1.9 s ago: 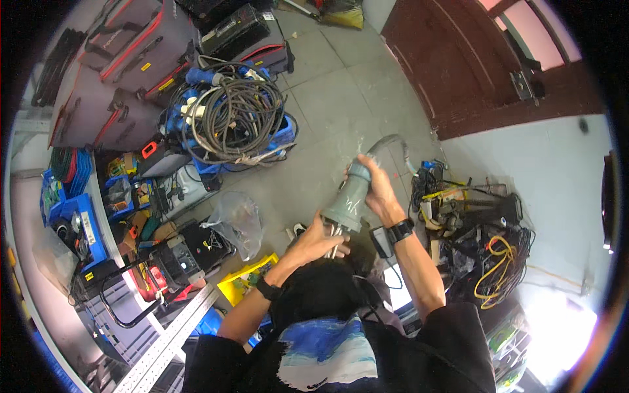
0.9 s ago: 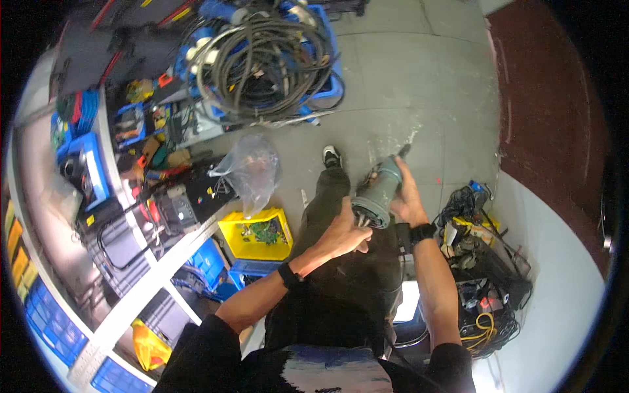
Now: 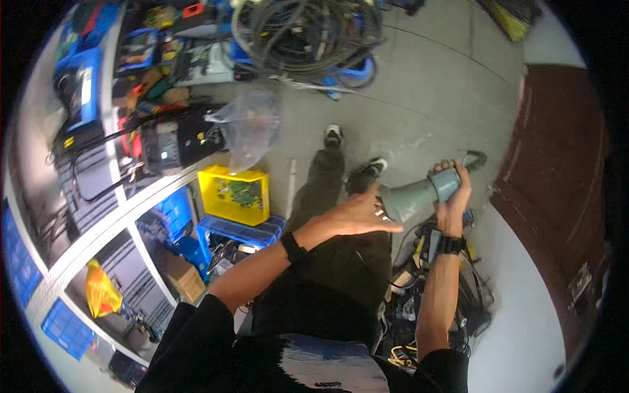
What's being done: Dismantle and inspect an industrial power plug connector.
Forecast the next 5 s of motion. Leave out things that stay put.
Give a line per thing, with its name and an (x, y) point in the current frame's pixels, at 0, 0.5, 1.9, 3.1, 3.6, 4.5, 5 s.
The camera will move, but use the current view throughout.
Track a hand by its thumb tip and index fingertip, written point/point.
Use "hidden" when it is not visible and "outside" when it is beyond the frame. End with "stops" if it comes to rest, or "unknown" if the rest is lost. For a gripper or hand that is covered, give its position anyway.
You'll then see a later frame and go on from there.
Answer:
grey industrial plug with cable stub: (419, 195) (442, 203) (420, 197) (384, 170) (402, 171) (402, 176) (405, 182)
left hand: (397, 232)/(376, 189) (422, 236)/(407, 196) (400, 230)/(385, 234) (363, 202)/(354, 206) (377, 203)/(361, 209) (379, 206)/(365, 210) (397, 207)/(387, 209)
right hand: (458, 162)/(450, 164) (485, 173)/(476, 175) (454, 167)/(441, 165) (392, 155)/(381, 159) (414, 154)/(402, 159) (416, 162)/(402, 164) (417, 167)/(401, 169)

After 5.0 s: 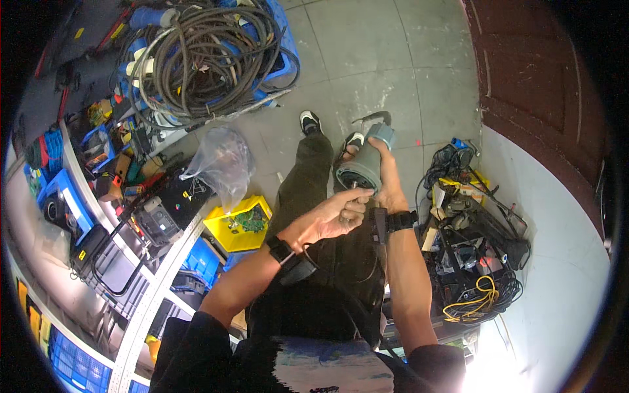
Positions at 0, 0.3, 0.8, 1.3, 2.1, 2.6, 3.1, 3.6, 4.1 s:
grey industrial plug with cable stub: (366, 160) (363, 164) (370, 173) (375, 180) (384, 210) (395, 224) (384, 231) (390, 213) (399, 179)
left hand: (367, 190)/(357, 197) (360, 189)/(354, 205) (370, 209)/(359, 218) (365, 214)/(354, 220) (366, 176)/(365, 161) (407, 175)/(408, 166) (394, 187)/(393, 175) (381, 159)/(383, 150) (336, 151)/(332, 135)
right hand: (373, 138)/(358, 147) (369, 137)/(357, 146) (373, 147)/(362, 154) (382, 147)/(371, 154) (375, 191)/(375, 185) (382, 228)/(374, 220) (363, 234)/(361, 221) (367, 231)/(377, 195) (385, 197)/(386, 174)

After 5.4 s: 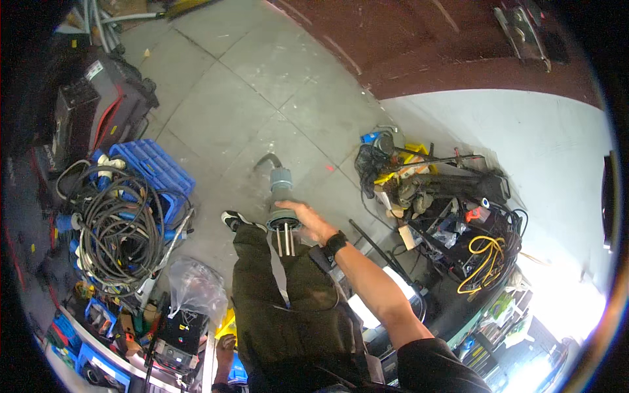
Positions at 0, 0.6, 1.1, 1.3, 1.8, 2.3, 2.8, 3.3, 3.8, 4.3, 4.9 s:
grey industrial plug with cable stub: (282, 198) (264, 183) (311, 171) (311, 171) (311, 171) (311, 171) (331, 170) (327, 171) (321, 191) (316, 200) (317, 191)
left hand: (234, 342)/(232, 336) (251, 354)/(249, 349) (255, 363)/(252, 355) (245, 359)/(244, 352) (208, 313)/(208, 310) (214, 217)/(217, 209) (285, 147)/(290, 142) (296, 155)/(295, 145) (294, 167)/(290, 153) (297, 154)/(299, 150) (284, 156)/(290, 152)
right hand: (279, 203)/(274, 207) (270, 186)/(274, 188) (339, 187)/(346, 180) (353, 224)/(357, 218) (354, 269)/(358, 264) (352, 234)/(360, 226) (330, 183)/(340, 171) (328, 181)/(339, 171) (324, 202)/(331, 189) (314, 212)/(314, 206) (316, 203)/(319, 192)

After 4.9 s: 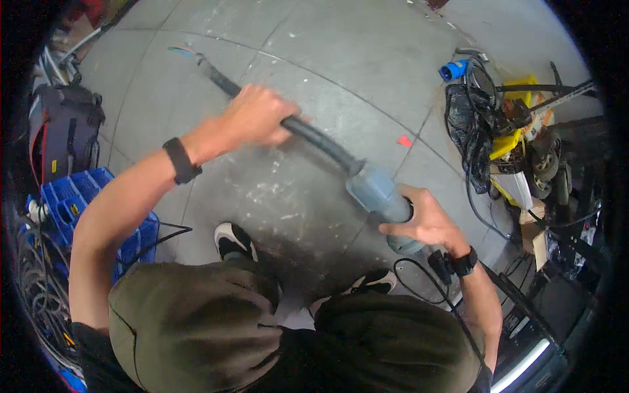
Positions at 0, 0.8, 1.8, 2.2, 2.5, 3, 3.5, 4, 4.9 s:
grey industrial plug with cable stub: (388, 201) (424, 146) (573, 162) hidden (510, 26) hidden (516, 40) (490, 33) (438, 82)
left hand: (285, 131)/(297, 119) (286, 119)/(295, 102) (368, 168)/(357, 162) (537, 93)/(513, 89) (391, 103)/(387, 112) (461, 142)/(432, 145) (402, 133)/(376, 147) (395, 128)/(384, 142) (458, 11)/outside
right hand: (384, 229)/(388, 200) (444, 152)/(407, 144) (605, 177)/(581, 114) unknown

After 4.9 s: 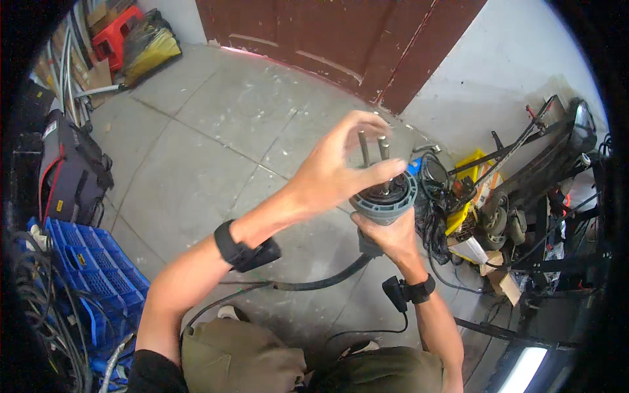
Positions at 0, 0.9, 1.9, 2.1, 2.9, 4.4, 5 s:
grey industrial plug with cable stub: (381, 204) (357, 226) (325, 251) (319, 248) (305, 248) (296, 269) (295, 270)
left hand: (393, 158)/(382, 124) (365, 161)/(341, 158) (324, 221)/(297, 216) (310, 207)/(284, 210) (278, 214)/(279, 198) (282, 282)/(289, 246) (288, 262)/(268, 234)
right hand: (353, 217)/(363, 193) (332, 238)/(345, 216) (310, 272)/(328, 237) (313, 279)/(325, 242) (309, 283)/(323, 262) (315, 292)/(323, 268) (319, 301)/(329, 281)

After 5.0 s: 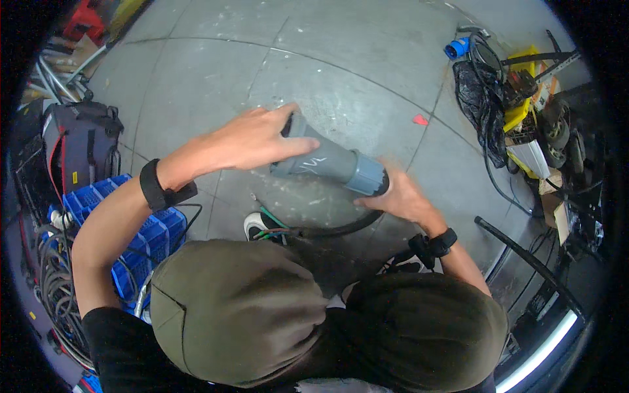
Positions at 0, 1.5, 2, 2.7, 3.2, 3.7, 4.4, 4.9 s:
grey industrial plug with cable stub: (326, 160) (360, 174) (383, 173) (324, 163) (304, 156) (304, 152) (321, 147) (308, 155)
left hand: (313, 147)/(288, 119) (376, 200)/(378, 167) (403, 197)/(401, 163) (316, 167)/(323, 146) (296, 169)/(304, 143) (290, 168)/(297, 137) (309, 159)/(312, 135) (309, 180)/(301, 139)
right hand: (358, 199)/(370, 174) (412, 156)/(420, 192) (450, 148)/(440, 188) (404, 171)/(418, 188) (365, 200)/(391, 175) (335, 187)/(350, 142) (350, 185)/(349, 143) (341, 154)/(333, 130)

